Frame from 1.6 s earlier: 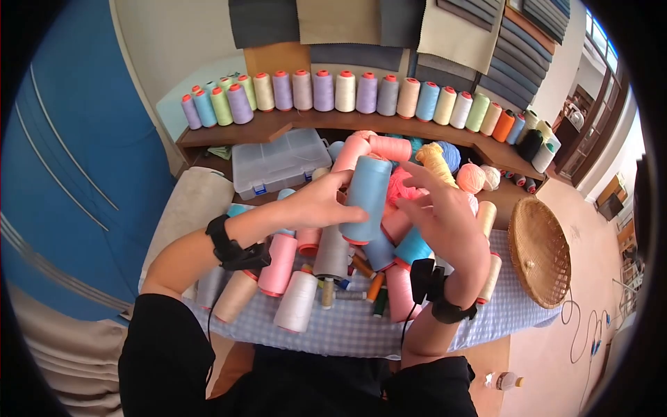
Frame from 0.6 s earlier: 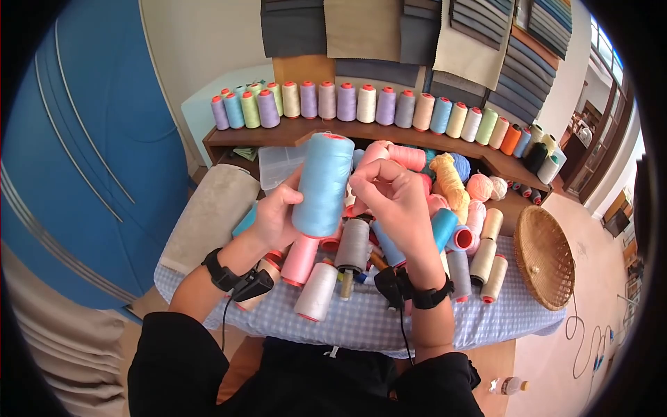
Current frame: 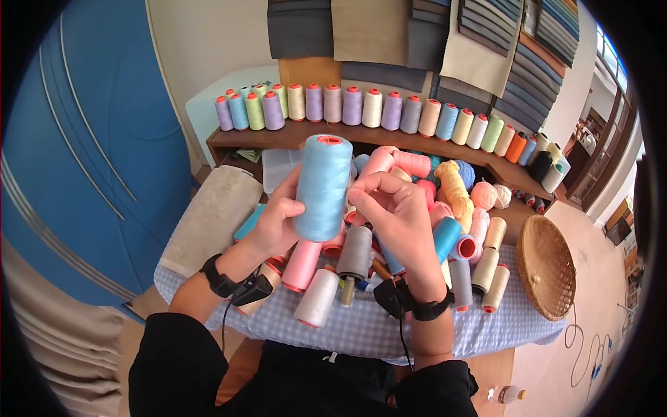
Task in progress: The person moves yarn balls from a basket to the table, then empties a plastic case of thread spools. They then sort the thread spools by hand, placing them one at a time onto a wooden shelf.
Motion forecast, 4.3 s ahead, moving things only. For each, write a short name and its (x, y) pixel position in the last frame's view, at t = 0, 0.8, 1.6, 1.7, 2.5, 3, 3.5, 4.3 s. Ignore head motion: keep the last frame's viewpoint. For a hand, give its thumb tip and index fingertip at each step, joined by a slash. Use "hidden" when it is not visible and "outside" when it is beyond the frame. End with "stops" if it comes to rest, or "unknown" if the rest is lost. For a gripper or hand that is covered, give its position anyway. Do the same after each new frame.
light blue thread cone: (323, 188) (322, 250) (292, 120) (288, 117) (289, 109) stops
blue thread cone: (392, 259) (392, 259) (392, 259) (392, 259) (392, 259) (394, 253) (361, 162) (313, 113)
light blue thread cone: (310, 208) (310, 208) (310, 208) (310, 208) (310, 208) (301, 220) (266, 150) (222, 134)
left hand: (299, 204)/(325, 159) (296, 247)/(334, 222) (295, 125)/(284, 118) (295, 123)/(281, 116) (307, 179)/(302, 179) (321, 225)/(302, 215) (280, 154)/(267, 129) (219, 126)/(242, 132)
right hand: (352, 193)/(349, 191) (368, 237)/(367, 232) (380, 233)/(384, 225) (387, 230)/(392, 221) (396, 217)/(403, 208) (380, 238)/(383, 221) (360, 150)/(370, 127) (306, 108)/(321, 96)

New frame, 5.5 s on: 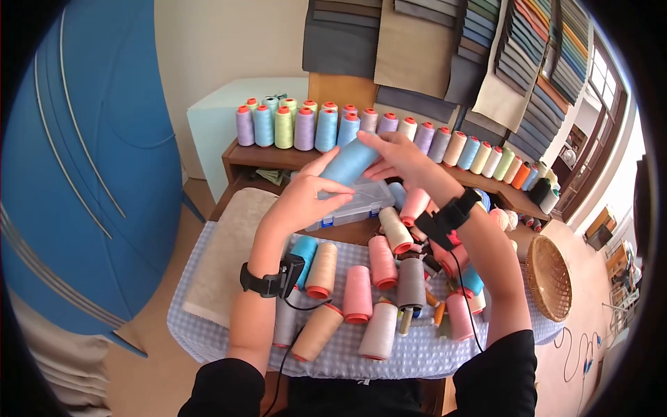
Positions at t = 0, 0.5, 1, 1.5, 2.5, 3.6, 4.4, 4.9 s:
light blue thread cone: (349, 164) (368, 137) stops
teal thread cone: (301, 261) (301, 261) (301, 261) (304, 244) (316, 146) (395, 152) (388, 139) (390, 140)
left hand: (341, 194)/(348, 176) (322, 190)/(323, 177) (320, 186)/(318, 170) (307, 183)/(303, 163) (313, 162)/(308, 150) (330, 193)/(321, 171) (322, 193)/(316, 171) (323, 191)/(316, 172)
right hand: (360, 133)/(364, 149) (366, 128)/(378, 115) (344, 206)/(343, 193) (298, 239)/(313, 227) (348, 187)/(344, 198) (387, 146)/(406, 132) (386, 141)/(402, 137) (384, 203)/(393, 191)

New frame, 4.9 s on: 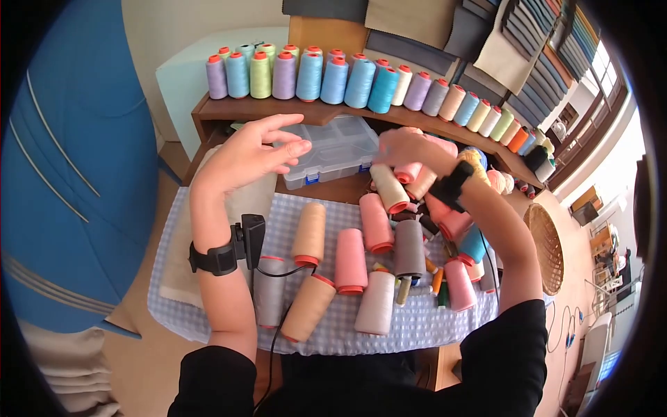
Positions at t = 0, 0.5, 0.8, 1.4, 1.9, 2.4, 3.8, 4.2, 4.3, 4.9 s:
cream thread cone: (389, 189) (377, 158) (361, 140) (364, 175) (385, 75) (405, 96) stops
salmon pink thread cone: (407, 168) (407, 168) (407, 168) (407, 168) (407, 168) (407, 168) (428, 125) (428, 103) stops
left hand: (310, 143)/(299, 120) (322, 148)/(309, 116) (331, 155)/(332, 155) (328, 163)/(329, 170) (333, 149)/(344, 148) (319, 139)/(335, 137) (319, 153)/(313, 147) (316, 153)/(311, 147) (316, 156)/(313, 148) (326, 223)/(298, 215)
right hand: (378, 157)/(386, 144) (357, 166)/(360, 121) (335, 153)/(342, 84) (370, 151)/(326, 102) (399, 73)/(405, 52) (401, 93)/(415, 76) (436, 106)/(440, 103) (425, 93)/(436, 82) (426, 94)/(438, 86) (392, 245)/(408, 225)

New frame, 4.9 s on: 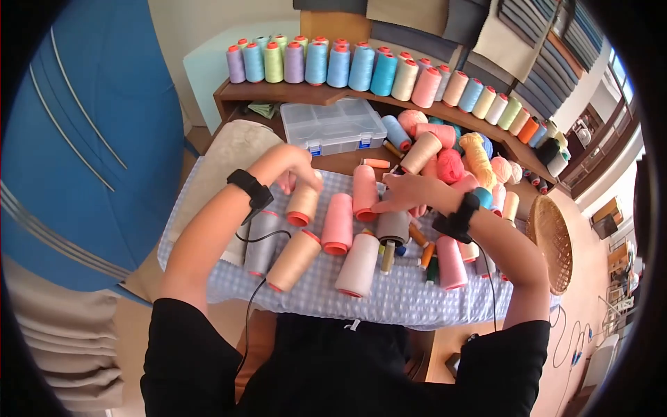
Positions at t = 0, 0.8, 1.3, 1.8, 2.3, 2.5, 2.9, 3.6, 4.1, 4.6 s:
grey thread cone with black core: (393, 221) (446, 95) stops
peach thread cone: (304, 198) (368, 136) (419, 117) (472, 109) (464, 99) stops
salmon pink thread cone: (365, 193) (365, 193) (365, 193) (365, 193) (367, 194) (368, 182) (428, 142) (477, 107) stops
pink thread cone: (338, 223) (338, 223) (338, 223) (338, 223) (338, 223) (338, 223) (338, 223) (341, 222) (445, 148) (493, 115)
left hand: (320, 187)/(297, 181) (378, 135)/(360, 106) (424, 121)/(414, 99) (413, 157)/(409, 153) (394, 183)/(371, 174) (389, 175)/(374, 162) (435, 144)/(414, 110) (364, 211)/(340, 199) (454, 137)/(438, 114) (332, 270)/(320, 234)
right hand: (377, 210)/(398, 195) (444, 92)/(450, 73) (426, 134)/(425, 114) (462, 114)/(473, 113) (465, 106)/(468, 102) (462, 109)/(466, 113) (427, 149)/(427, 132) (476, 112)/(483, 110) (433, 160)/(432, 136) (486, 111)/(495, 116)

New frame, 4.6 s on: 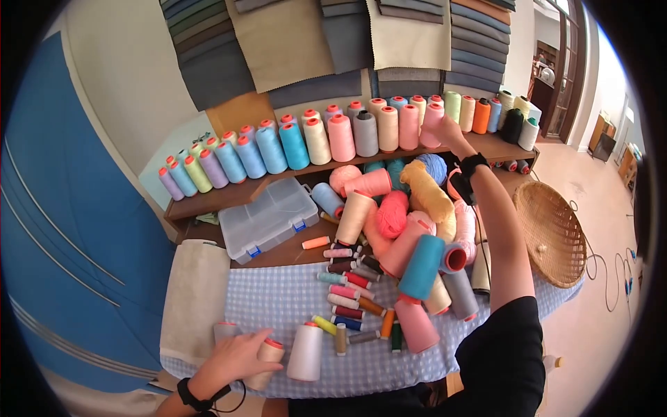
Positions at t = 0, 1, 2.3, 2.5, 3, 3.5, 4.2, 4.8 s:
tan thread cone: (264, 364) (308, 263) (447, 126) stops
pale blue thread cone: (453, 257) (453, 257) (453, 257) (453, 257) (490, 178) (508, 113) (461, 122) hidden
white thread cone: (305, 352) (305, 352) (310, 352) (310, 351) (302, 348) (303, 347) (304, 342) (304, 311)
left hand: (281, 365)/(268, 333) (284, 270)/(287, 250) (315, 351)/(293, 323) (320, 352)/(302, 320) (311, 351)/(300, 323) (306, 348)/(294, 319) (304, 344)/(293, 319) (298, 318)/(278, 275)
right hand: (421, 126)/(435, 124) (333, 286)/(312, 235) (442, 113)/(452, 104) (447, 121)/(456, 107) (439, 274)/(443, 238) (501, 119)/(499, 123) (453, 132)/(468, 121) (448, 122)/(442, 114)

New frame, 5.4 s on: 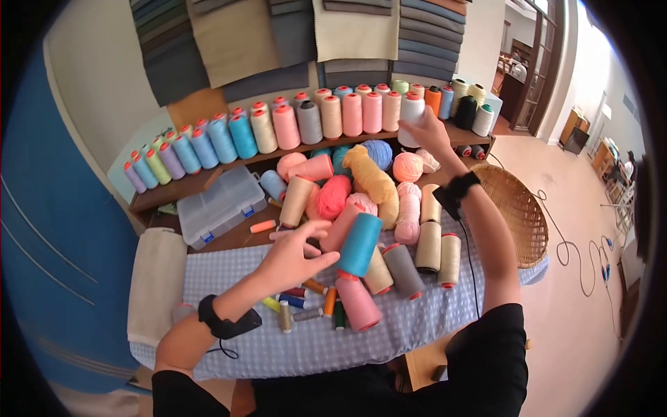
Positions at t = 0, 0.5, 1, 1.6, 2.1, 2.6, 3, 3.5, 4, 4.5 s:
white thread cone: (411, 120) (426, 111) stops
teal thread cone: (359, 245) (359, 244) (362, 213) (451, 121) (453, 109) stops
pale yellow thread cone: (430, 203) (430, 203) (430, 203) (430, 203) (430, 203) (430, 203) (432, 203) (468, 105) (442, 110) (436, 113)
left hand: (335, 259)/(327, 224) (364, 261)/(340, 222) (363, 236)/(349, 204) (315, 249)/(303, 211) (298, 266)/(289, 222) (291, 291)/(291, 242) (285, 322)/(291, 264) (282, 318)/(285, 261) (273, 298)/(273, 249) (288, 310)/(299, 277)
right hand: (400, 122)/(419, 112) (422, 119)/(436, 111) (373, 166)/(380, 171) (443, 119)/(462, 117) (451, 116)/(459, 113) (435, 140)/(444, 148) (427, 200)/(434, 200) (455, 109)/(459, 117) (441, 121)/(453, 115) (438, 138)/(437, 139)

